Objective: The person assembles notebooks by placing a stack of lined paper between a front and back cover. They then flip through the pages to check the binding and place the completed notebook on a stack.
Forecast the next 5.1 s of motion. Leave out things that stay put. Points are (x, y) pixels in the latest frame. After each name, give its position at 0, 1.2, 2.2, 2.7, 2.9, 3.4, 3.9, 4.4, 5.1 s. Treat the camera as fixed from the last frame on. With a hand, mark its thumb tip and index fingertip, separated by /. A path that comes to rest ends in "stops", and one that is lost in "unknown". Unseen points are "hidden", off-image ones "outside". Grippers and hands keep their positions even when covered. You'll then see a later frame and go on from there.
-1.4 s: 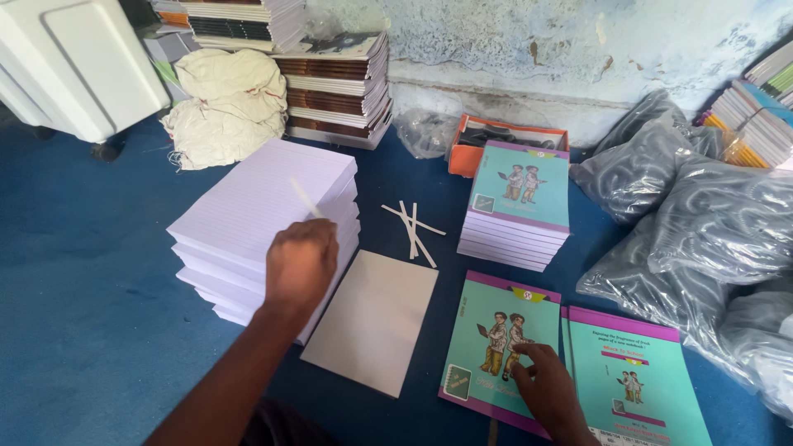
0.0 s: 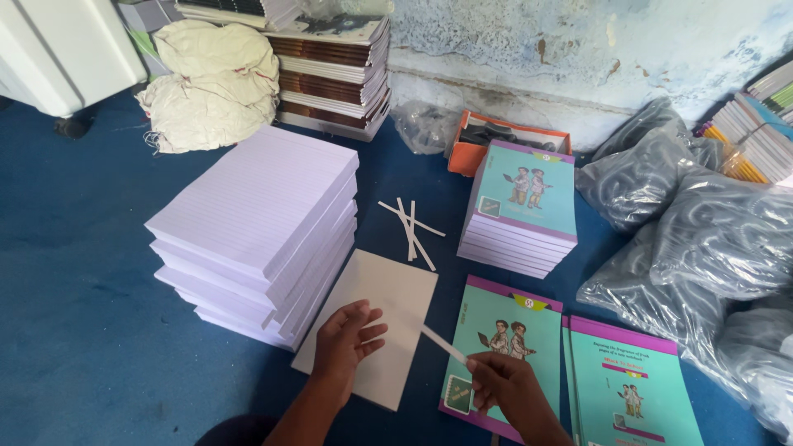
thin white paper strip: (445, 346) (410, 225) stops
left hand: (363, 307)/(368, 307) (361, 322)/(365, 325) (376, 326)/(374, 323) (309, 230)/(305, 214) (298, 231)/(274, 198) (298, 229)/(274, 213) stops
right hand: (473, 360)/(465, 368) (414, 233)/(430, 228) (462, 348)/(469, 333) (464, 356)/(472, 338) (461, 356)/(471, 341) (464, 361)/(473, 342) stops

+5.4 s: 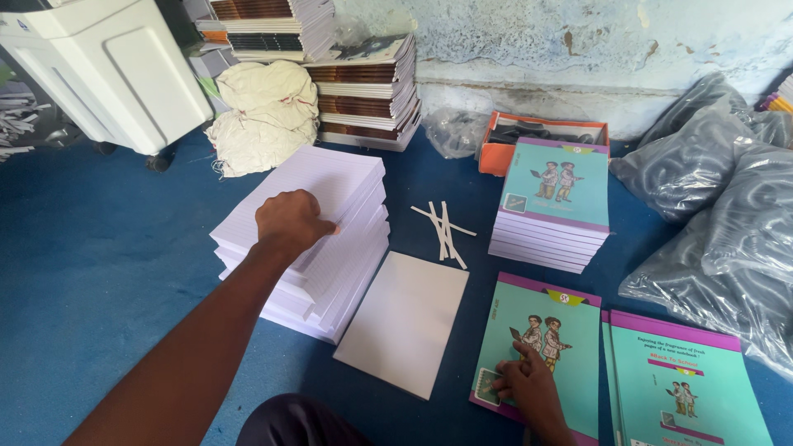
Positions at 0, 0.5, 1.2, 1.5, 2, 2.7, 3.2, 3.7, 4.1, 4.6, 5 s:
bundle of lined paper: (300, 202) (300, 202) (302, 199) (301, 198) (301, 197) (315, 192) (338, 160) (424, 197) (475, 267) (491, 325) (486, 336)
left hand: (337, 236)/(315, 224) (336, 234)/(315, 221) (333, 227)/(317, 217) (333, 224)/(317, 215) (330, 223)/(311, 217) (284, 185)/(287, 192) (278, 152)/(262, 151) (360, 165)/(380, 174) (425, 253)/(428, 247) (458, 315)/(449, 289) (455, 326)/(446, 306)
right hand: (507, 363)/(518, 346) (507, 363)/(518, 346) (430, 256)/(431, 245) (369, 188)/(371, 198) (339, 176)/(345, 194) (344, 190)/(348, 185) (375, 160)/(376, 154) (491, 192)/(482, 178) (542, 273)/(536, 252) (552, 323)/(556, 310) (525, 375)/(532, 368)

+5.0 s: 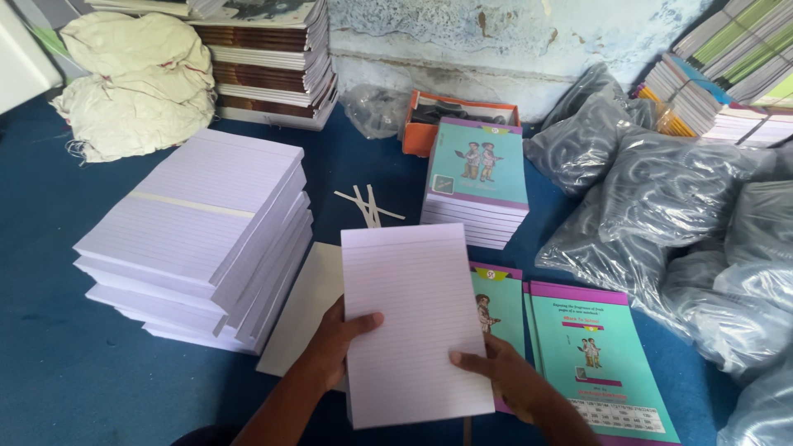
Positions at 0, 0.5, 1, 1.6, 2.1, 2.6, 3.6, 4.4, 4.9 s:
bundle of lined paper: (413, 322) (415, 332) (412, 336) (390, 322) (388, 323) (388, 325) (399, 327) (403, 336) (422, 330)
teal front cover with two cartoon students: (492, 331) (492, 331) (492, 331) (492, 331) (492, 331) (481, 334) (543, 279) (431, 323) (445, 319)
left hand: (382, 317)/(371, 297) (384, 322)/(368, 304) (378, 327)/(366, 304) (363, 317)/(355, 298) (361, 320)/(353, 300) (361, 320)/(353, 301) (363, 322)/(355, 302) (378, 324)/(374, 302) (398, 317)/(394, 298)
right hand: (452, 356)/(456, 346) (456, 358)/(457, 351) (453, 353)/(455, 354) (496, 336)/(526, 342) (484, 364)/(531, 363) (499, 363)/(540, 359) (598, 308)/(584, 311) (483, 328)/(487, 343) (490, 316)/(489, 325)

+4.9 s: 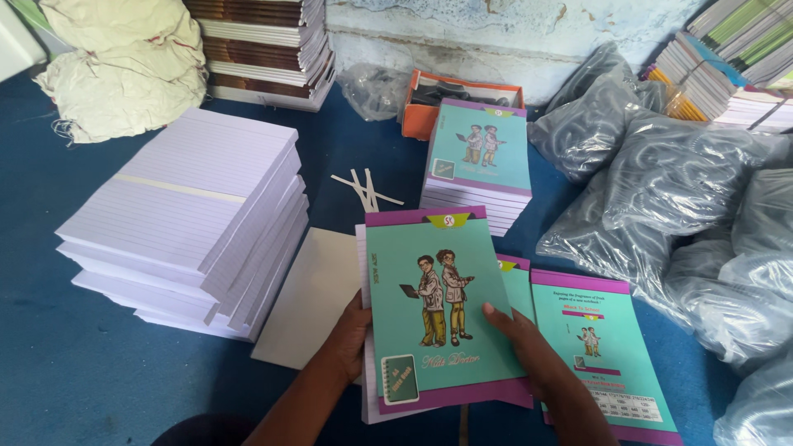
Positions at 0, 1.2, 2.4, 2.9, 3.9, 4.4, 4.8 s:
bundle of lined paper: (419, 317) (432, 326) (464, 332) (462, 334) (451, 324) stops
teal front cover with two cartoon students: (442, 306) (443, 320) (470, 325) (469, 327) (452, 320) stops
left hand: (394, 304)/(390, 284) (400, 307)/(401, 283) (437, 303)/(428, 295) (440, 314)/(427, 295) (419, 316)/(414, 295) stops
right hand: (488, 304)/(487, 312) (478, 325)/(478, 324) (496, 334)/(497, 338) (492, 334)/(493, 339) (536, 361)/(566, 338) (540, 355)/(573, 336) (542, 359)/(569, 354)

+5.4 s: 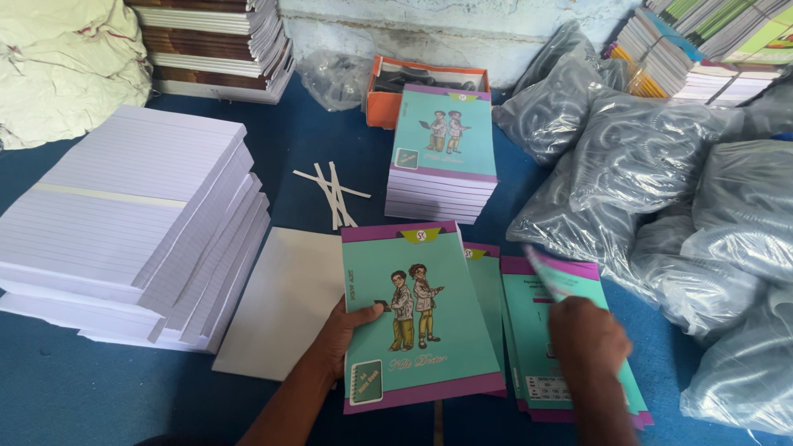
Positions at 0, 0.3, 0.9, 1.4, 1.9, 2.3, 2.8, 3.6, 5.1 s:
bundle of lined paper: (416, 313) (413, 311) (409, 304) (430, 314) (444, 320) (441, 318) (437, 314) (435, 314) (444, 284)
teal front cover with two cartoon students: (415, 311) (412, 308) (406, 302) (429, 309) (444, 312) (446, 310) (437, 304) (436, 307) (444, 293)
teal back cover with printed table: (579, 318) (582, 302) (488, 304) (450, 315) (449, 321) (443, 323) (440, 319) (437, 317) hidden
left hand: (381, 309)/(381, 287) (380, 307)/(382, 286) (372, 300)/(382, 281) (397, 305)/(395, 281) (414, 306)/(404, 287) (416, 303)/(404, 280) (407, 297)/(398, 277) (408, 302)/(394, 282) (395, 279)/(382, 264)
right hand: (560, 307)/(565, 319) (620, 282)/(622, 281) (518, 296)/(522, 292) (501, 308)/(491, 307) (505, 292)/(490, 308) (476, 313)/(486, 314) (489, 299)/(483, 314) (473, 317)/(475, 320) (486, 288)/(474, 256)

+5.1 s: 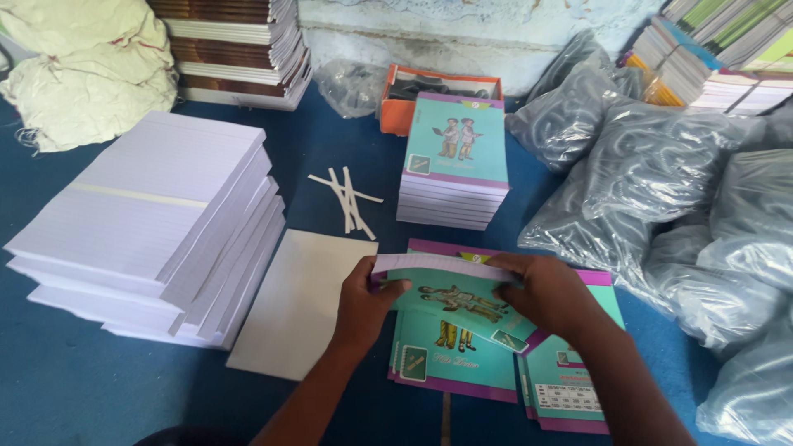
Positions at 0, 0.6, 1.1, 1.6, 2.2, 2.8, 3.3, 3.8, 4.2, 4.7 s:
bundle of lined paper: (457, 291) (472, 298) (475, 288) (470, 294) (469, 299) (469, 303) (469, 303) (471, 289) stops
teal front cover with two cartoon students: (457, 300) (470, 306) (471, 298) (466, 304) (466, 308) (465, 311) (465, 310) (470, 294) stops
left hand: (409, 285)/(397, 270) (398, 283)/(394, 250) (403, 282)/(399, 254) (390, 279)/(399, 272) (390, 277)/(397, 275) (387, 277)/(396, 273) (389, 276)/(397, 270) (416, 287)/(398, 273) (445, 294)/(435, 269) (439, 287)/(429, 278)
right hand: (500, 296)/(488, 264) (548, 315)/(556, 276) (543, 314)/(545, 294) (547, 311)/(544, 295) (553, 299)/(555, 279) (440, 300)/(456, 261) (443, 302)/(452, 276) (483, 276)/(486, 259) (511, 277)/(513, 268) (500, 295)/(499, 295)

